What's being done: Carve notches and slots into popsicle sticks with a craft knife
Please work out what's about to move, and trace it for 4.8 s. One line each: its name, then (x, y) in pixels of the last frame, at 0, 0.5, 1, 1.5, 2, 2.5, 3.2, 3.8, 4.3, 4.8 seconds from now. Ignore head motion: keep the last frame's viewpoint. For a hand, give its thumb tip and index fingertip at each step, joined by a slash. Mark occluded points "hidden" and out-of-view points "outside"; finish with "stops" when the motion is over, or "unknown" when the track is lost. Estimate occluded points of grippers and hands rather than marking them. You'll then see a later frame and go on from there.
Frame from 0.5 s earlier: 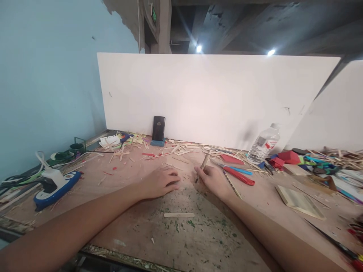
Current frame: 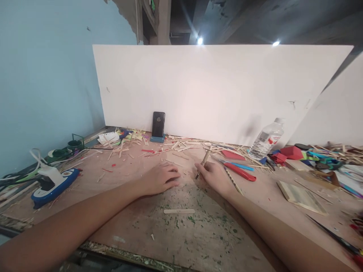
olive-handled craft knife: (203, 163) (202, 162) (209, 165) (201, 195) (199, 198) stops
left hand: (179, 185)/(181, 177) (178, 185)/(180, 178) (174, 184)/(170, 180) (168, 208)/(159, 203) (168, 207)/(159, 203) (168, 207)/(159, 204) (168, 207)/(159, 204) (168, 208)/(160, 203) (167, 213)/(171, 213) (167, 213)/(173, 213)
right hand: (193, 167)/(196, 164) (193, 165)/(195, 163) (193, 165)/(193, 165) (187, 203)/(182, 199) (182, 207)/(178, 204) stops

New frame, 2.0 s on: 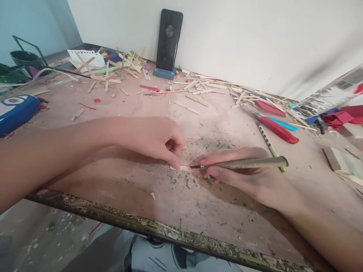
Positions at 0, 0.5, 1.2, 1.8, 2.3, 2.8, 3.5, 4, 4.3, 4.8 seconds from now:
left hand: (179, 166)/(167, 159) (179, 165)/(167, 160) (178, 166)/(167, 160) (178, 166)/(167, 160) (178, 174)/(183, 173) (178, 173)/(185, 173) (178, 173)/(185, 173) (177, 173)/(184, 178) (177, 172)/(182, 181) (177, 172)/(182, 181)

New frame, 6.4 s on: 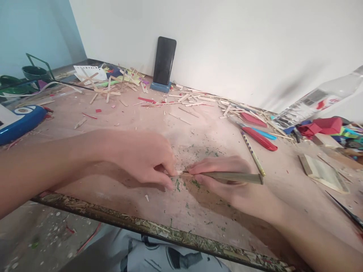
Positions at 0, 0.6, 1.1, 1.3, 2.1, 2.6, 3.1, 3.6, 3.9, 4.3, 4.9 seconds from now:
olive-handled craft knife: (223, 176) (224, 167) (232, 172) (228, 176) (226, 182) (226, 194) (227, 187) (224, 189) (225, 194) (224, 198) (224, 195)
right hand: (197, 175)/(187, 178) (196, 166)/(190, 165) (200, 170)/(194, 171) (196, 173)/(189, 173) (195, 175)/(188, 179) (197, 182)/(192, 187) (196, 176)/(188, 179) (194, 180)/(187, 183) (194, 181)/(188, 184) (195, 183)/(190, 189) (195, 181)/(187, 186)

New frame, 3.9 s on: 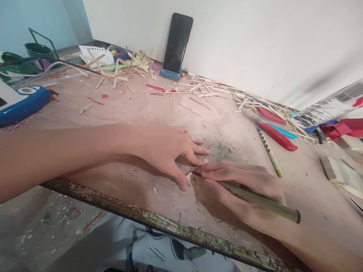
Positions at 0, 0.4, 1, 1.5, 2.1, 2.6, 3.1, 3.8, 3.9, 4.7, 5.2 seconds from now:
olive-handled craft knife: (246, 195) (244, 199) (245, 196) (255, 179) (238, 175) (237, 175) (236, 175) (237, 178) (237, 178) (238, 179) (241, 180)
wooden popsicle stick: (191, 174) (191, 172) (192, 172) (192, 160) (189, 165) stops
left hand: (189, 189)/(209, 168) (187, 188)/(207, 168) (187, 189)/(209, 168) (181, 172)/(182, 164) (183, 162)/(185, 171) (180, 162)/(185, 171) (179, 162)/(183, 173) (177, 159)/(183, 171) stops
right hand: (207, 178)/(202, 181) (208, 180)/(204, 186) (208, 178)/(201, 182) (214, 168)/(210, 171) (205, 171)/(197, 170) (205, 172)/(196, 169) (203, 171)/(194, 169) (206, 173)/(199, 172) (207, 173)/(200, 172) (209, 173)/(202, 175) (210, 174)/(202, 173)

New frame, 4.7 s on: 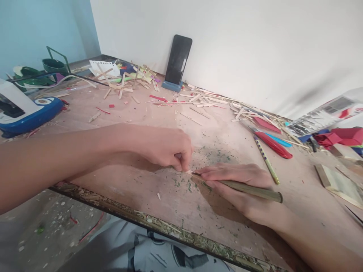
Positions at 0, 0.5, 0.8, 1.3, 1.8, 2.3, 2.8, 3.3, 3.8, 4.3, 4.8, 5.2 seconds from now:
olive-handled craft knife: (237, 186) (240, 186) (243, 181) (247, 172) (243, 175) (247, 175) (249, 170) (260, 187) (244, 188) (243, 189) (241, 195) (241, 196)
wooden popsicle stick: (191, 172) (191, 173) (194, 174) (204, 174) (196, 168) (204, 166) (203, 170) (198, 171) (194, 172) stops
left hand: (179, 166)/(184, 177) (179, 167)/(183, 178) (181, 168)/(184, 177) (192, 178)/(189, 176) (194, 179)/(196, 181) (195, 186)/(199, 190) (196, 181)/(182, 178) (192, 185)/(206, 170) (190, 187)/(205, 172) (190, 186)/(207, 172) (189, 188)/(207, 171) (190, 185)/(205, 170)
right hand: (210, 180)/(203, 181) (210, 181)/(203, 180) (211, 179)/(205, 176) (215, 166)/(213, 165) (211, 170)/(207, 165) (216, 166)/(211, 159) (221, 160)/(213, 157) (222, 173)/(215, 177) (212, 178)/(202, 177) (210, 177)/(201, 176) (209, 179)/(201, 178) (209, 179)/(202, 181)

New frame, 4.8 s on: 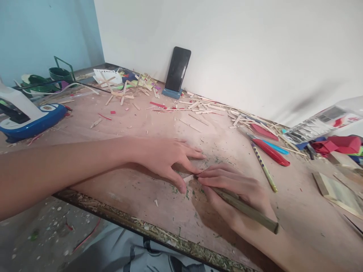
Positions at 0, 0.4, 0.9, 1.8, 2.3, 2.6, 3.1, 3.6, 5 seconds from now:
olive-handled craft knife: (235, 202) (236, 204) (237, 203) (233, 208) (247, 198) (258, 186) (250, 179) (251, 177) (244, 186)
wooden popsicle stick: (190, 178) (191, 177) (191, 177) (190, 177) (192, 176) (195, 178) (199, 201) (194, 190) (194, 191)
left hand: (186, 195)/(204, 178) (187, 192)/(202, 177) (185, 193)/(203, 176) (187, 192)/(202, 176) (185, 193)/(202, 174) (188, 197)/(182, 182) (195, 181)/(190, 184) (197, 210)/(197, 183) (194, 213)/(195, 182)
right hand: (205, 186)/(197, 186) (205, 186)/(198, 188) (206, 185)/(197, 187) (205, 189)/(195, 192) (211, 180)/(204, 185) (222, 170)/(231, 192) (229, 177)/(222, 182) (231, 176)/(229, 180) (231, 190)/(228, 183)

